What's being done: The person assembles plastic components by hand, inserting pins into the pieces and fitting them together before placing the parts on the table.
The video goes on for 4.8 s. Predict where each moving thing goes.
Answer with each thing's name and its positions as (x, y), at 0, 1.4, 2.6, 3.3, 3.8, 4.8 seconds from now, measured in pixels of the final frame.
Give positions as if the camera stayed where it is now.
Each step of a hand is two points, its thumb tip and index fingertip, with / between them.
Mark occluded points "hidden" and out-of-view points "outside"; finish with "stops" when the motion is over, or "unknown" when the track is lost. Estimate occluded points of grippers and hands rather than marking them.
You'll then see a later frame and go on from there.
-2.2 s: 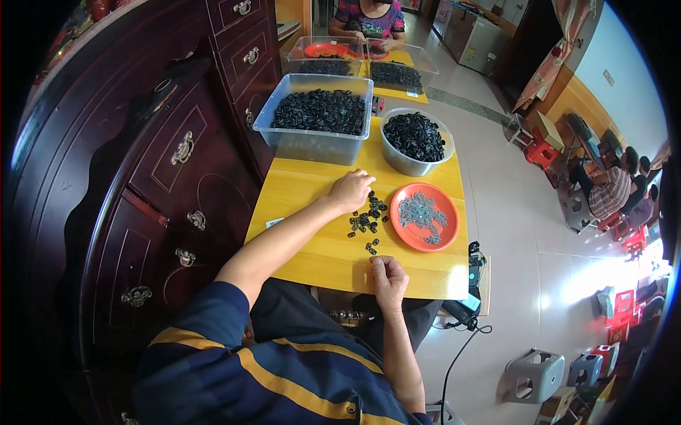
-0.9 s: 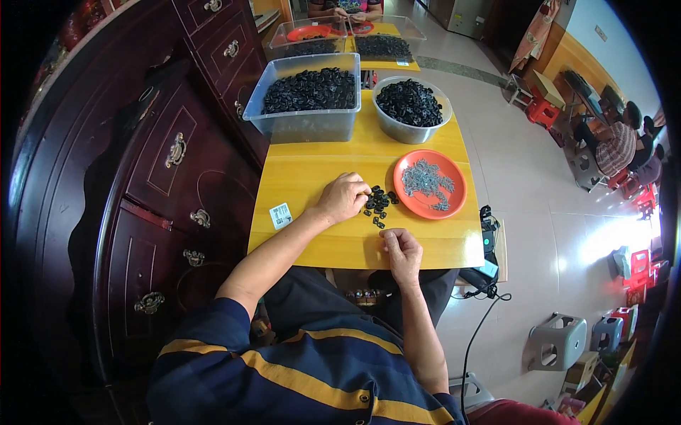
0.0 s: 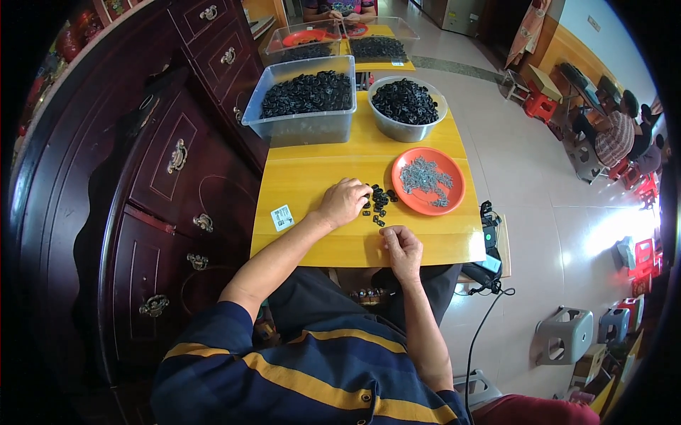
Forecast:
black oval plastic piece: (368, 195) (375, 212) (391, 220) (394, 227) stops
left hand: (366, 199)/(366, 197) (373, 215)/(377, 216) (388, 215)/(386, 215) (421, 202)/(422, 199) stops

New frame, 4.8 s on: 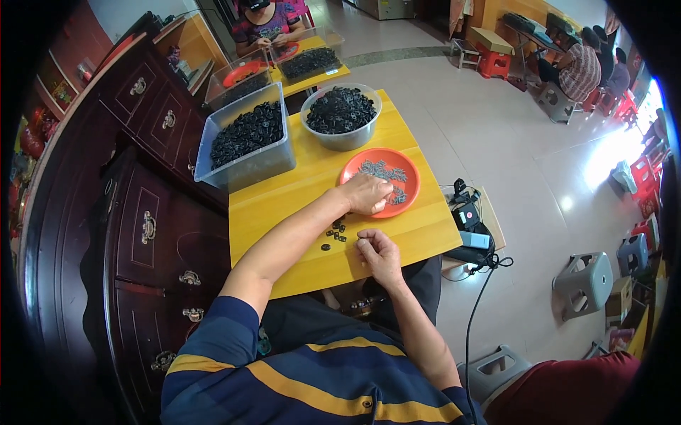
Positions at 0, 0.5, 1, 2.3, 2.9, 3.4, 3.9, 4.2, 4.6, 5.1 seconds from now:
black oval plastic piece: (360, 238) (360, 239) (364, 241) (355, 245) (355, 245) (355, 246) (359, 242) (358, 241) (357, 243) (373, 229)
black slotted plastic piece: hidden hidden hidden hidden hidden hidden (330, 244) (331, 246) (344, 245) (347, 245)
left hand: (382, 200)/(381, 198) (348, 243)/(346, 239) (359, 246)/(358, 239) (345, 245)/(345, 245) (347, 246)/(346, 247) (346, 248)/(346, 246) (329, 247)/(329, 238) (332, 247)/(329, 240) (345, 249)/(342, 239) (363, 266)/(364, 260)
right hand: (361, 240)/(359, 236) (363, 240)/(360, 241) (368, 237)/(364, 244) (359, 245)/(358, 240) (358, 247)/(357, 242) (357, 247)/(356, 243) (361, 242)/(361, 236) (360, 243)/(360, 238) (360, 242)/(359, 238) (374, 233)/(374, 227)

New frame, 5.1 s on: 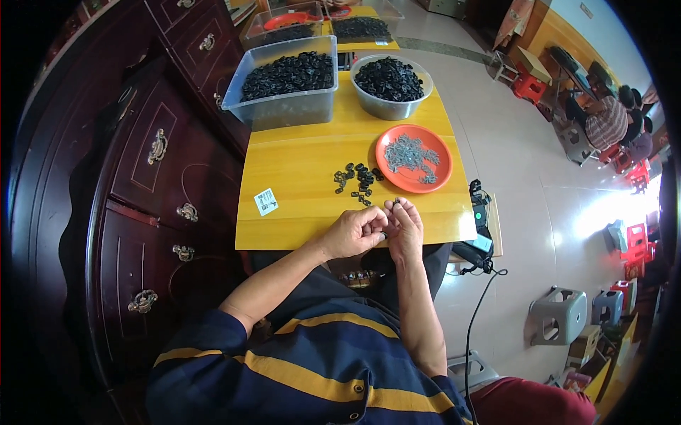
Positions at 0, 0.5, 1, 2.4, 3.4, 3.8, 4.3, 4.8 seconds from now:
black oval plastic piece: (397, 201) (403, 202) (387, 214) (381, 212) (380, 212) (378, 212) (375, 208) (371, 208)
left hand: (382, 235)/(385, 229) (394, 247)/(400, 238) (373, 215)/(377, 207) (378, 221)/(383, 199) (380, 217)/(381, 206) (379, 216)/(379, 205) (375, 213)/(376, 202) (372, 213)/(375, 203)
right hand: (398, 205)/(398, 200) (404, 205)/(402, 200) (392, 215)/(392, 210) (388, 210)/(381, 211) (390, 210)/(383, 213) (387, 209)/(382, 212) stops

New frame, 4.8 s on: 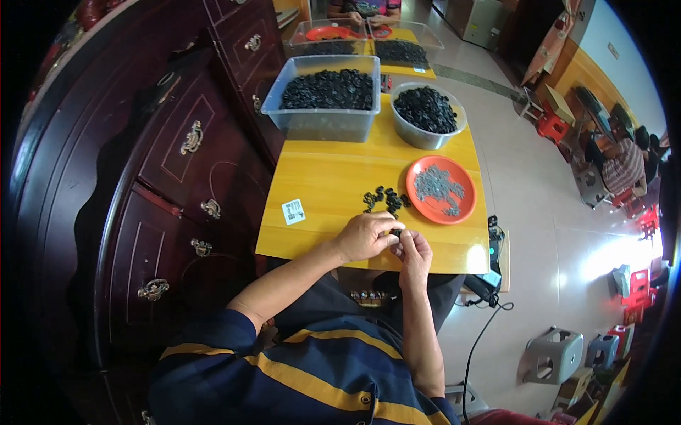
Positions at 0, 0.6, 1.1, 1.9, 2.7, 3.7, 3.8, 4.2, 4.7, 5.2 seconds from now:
black oval plastic piece: hidden hidden hidden (382, 202) (403, 227) (398, 238) (398, 238) (401, 237) (410, 231) (410, 231)
left hand: (397, 238)/(400, 228) (352, 161)/(360, 158) (360, 191)/(362, 187) (380, 205)/(381, 200) (403, 225)/(407, 218) (442, 209)/(444, 209) (443, 209)/(442, 209) (442, 209)/(442, 205) (426, 202)/(424, 198) (407, 229)/(406, 224)
right hand: (407, 232)/(400, 235) (400, 235)/(396, 240) (398, 235)/(394, 238) (400, 236)/(395, 239) (402, 236)/(404, 236) (397, 241)/(396, 237) (396, 242)/(396, 236) (400, 239)/(399, 238) (412, 232)/(407, 230) (412, 232)/(405, 233)

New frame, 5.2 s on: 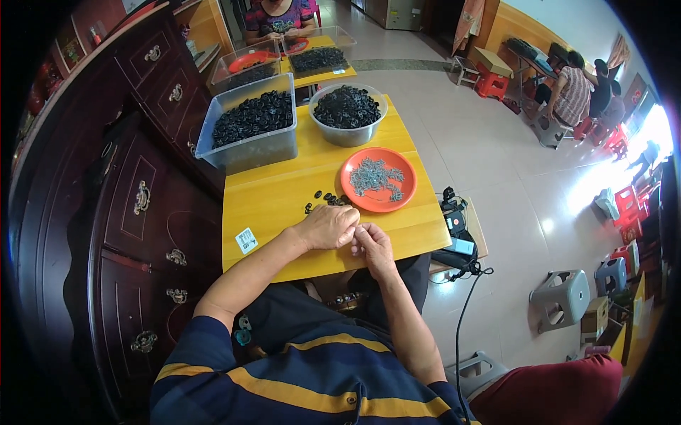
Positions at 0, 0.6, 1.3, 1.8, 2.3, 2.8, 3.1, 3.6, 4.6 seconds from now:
left hand: (352, 227)/(350, 222) (354, 228)/(351, 225) (348, 228)/(346, 227) (347, 231)/(344, 232) (347, 239)/(342, 245) (323, 235)/(323, 244) (321, 235)/(323, 241) (317, 232)/(319, 238) (323, 245)/(325, 245)
right hand: (359, 227)/(354, 230) (360, 229)/(357, 232) (354, 230)/(352, 234) (352, 233)/(350, 238) (351, 236)/(351, 243) (376, 190)/(380, 192) (385, 185)/(388, 186) (326, 239)/(328, 244) (330, 236)/(330, 241)

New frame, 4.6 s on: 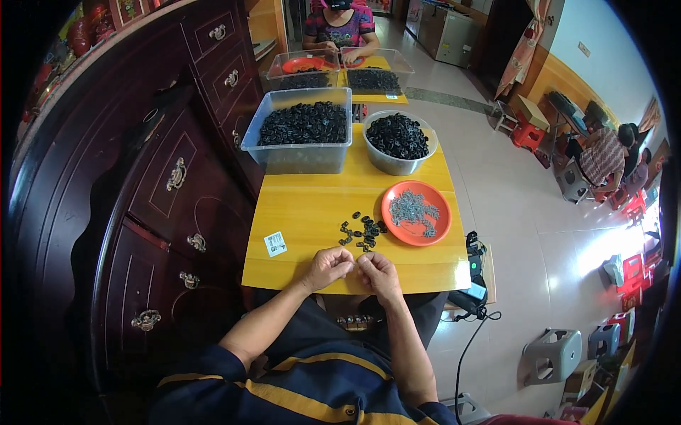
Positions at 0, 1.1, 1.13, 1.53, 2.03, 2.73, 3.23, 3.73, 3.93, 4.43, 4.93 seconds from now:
small metal pin: (354, 262) (362, 264) (363, 264) (363, 260) (364, 251) (366, 257) (366, 256) (368, 257) (368, 257) hidden hidden
left hand: (351, 265)/(353, 265) (361, 268)/(362, 267) (361, 268)/(363, 266) (361, 263)/(361, 263) (362, 251)/(362, 253) (363, 257)/(363, 258) (364, 257)/(363, 259) (364, 257)/(364, 259) (364, 256)/(366, 255) (354, 235)/(357, 232) (362, 250)/(365, 246)
right hand: (361, 258)/(358, 263) (368, 262)/(368, 258) (368, 262)/(368, 258) (366, 264)/(367, 259) (372, 260)/(375, 255) (372, 261)/(374, 258) (371, 261)/(373, 257) (371, 261)/(372, 257) (372, 260)/(373, 257) stops

